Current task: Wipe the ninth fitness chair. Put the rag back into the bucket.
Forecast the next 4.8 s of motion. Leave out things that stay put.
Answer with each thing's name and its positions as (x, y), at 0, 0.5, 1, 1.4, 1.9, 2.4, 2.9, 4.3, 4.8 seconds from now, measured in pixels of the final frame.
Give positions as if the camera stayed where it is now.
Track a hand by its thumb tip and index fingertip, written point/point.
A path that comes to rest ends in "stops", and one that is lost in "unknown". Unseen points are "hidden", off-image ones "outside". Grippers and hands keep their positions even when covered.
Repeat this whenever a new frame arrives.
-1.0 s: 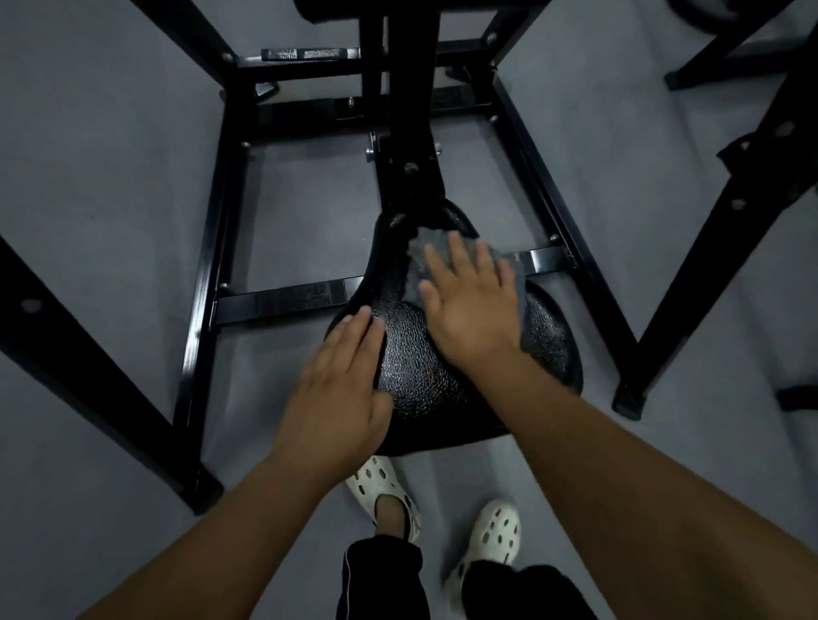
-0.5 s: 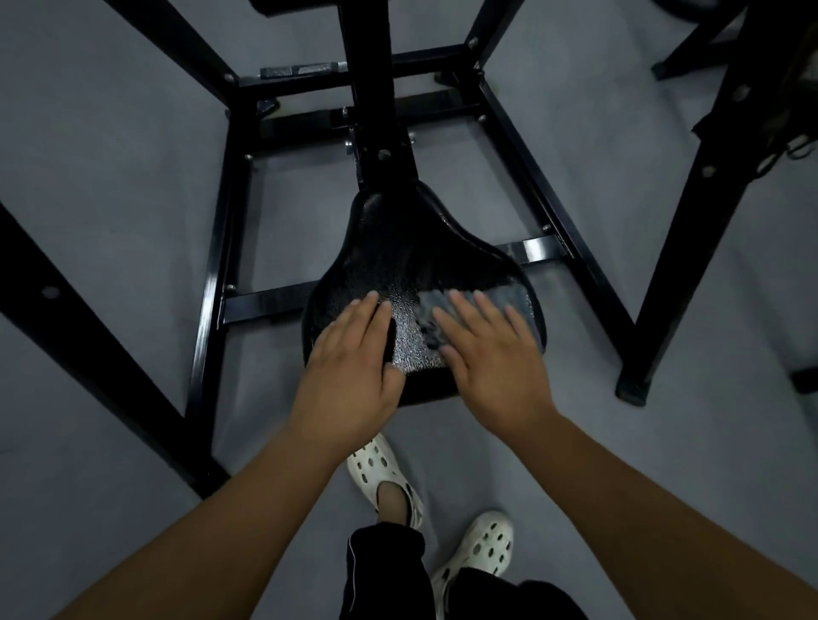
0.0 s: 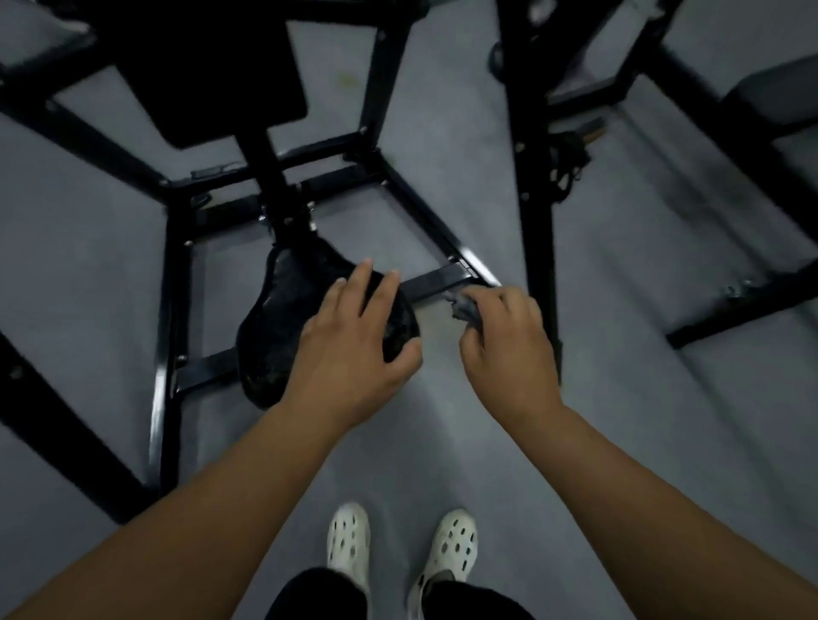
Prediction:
gray-blue rag: (468, 309) outside hidden hidden hidden hidden hidden outside outside
left hand: (415, 336)/(391, 266) outside unknown
right hand: (474, 330)/(467, 294) outside unknown

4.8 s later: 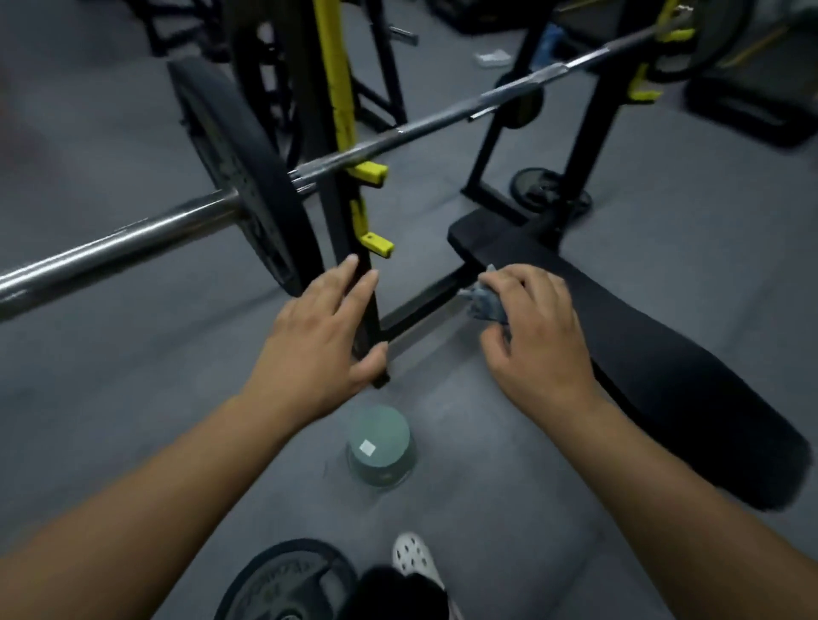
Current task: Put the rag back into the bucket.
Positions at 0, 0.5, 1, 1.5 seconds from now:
gray-blue rag: (486, 302) (346, 324) (366, 406) (364, 440)
left hand: (384, 344)/(368, 271) (316, 375)/(278, 338) (378, 449)/(338, 445) (381, 480)/(350, 477)
right hand: (498, 326)/(487, 282) (360, 329)/(337, 311) (377, 402)/(357, 401) (374, 448)/(358, 436)

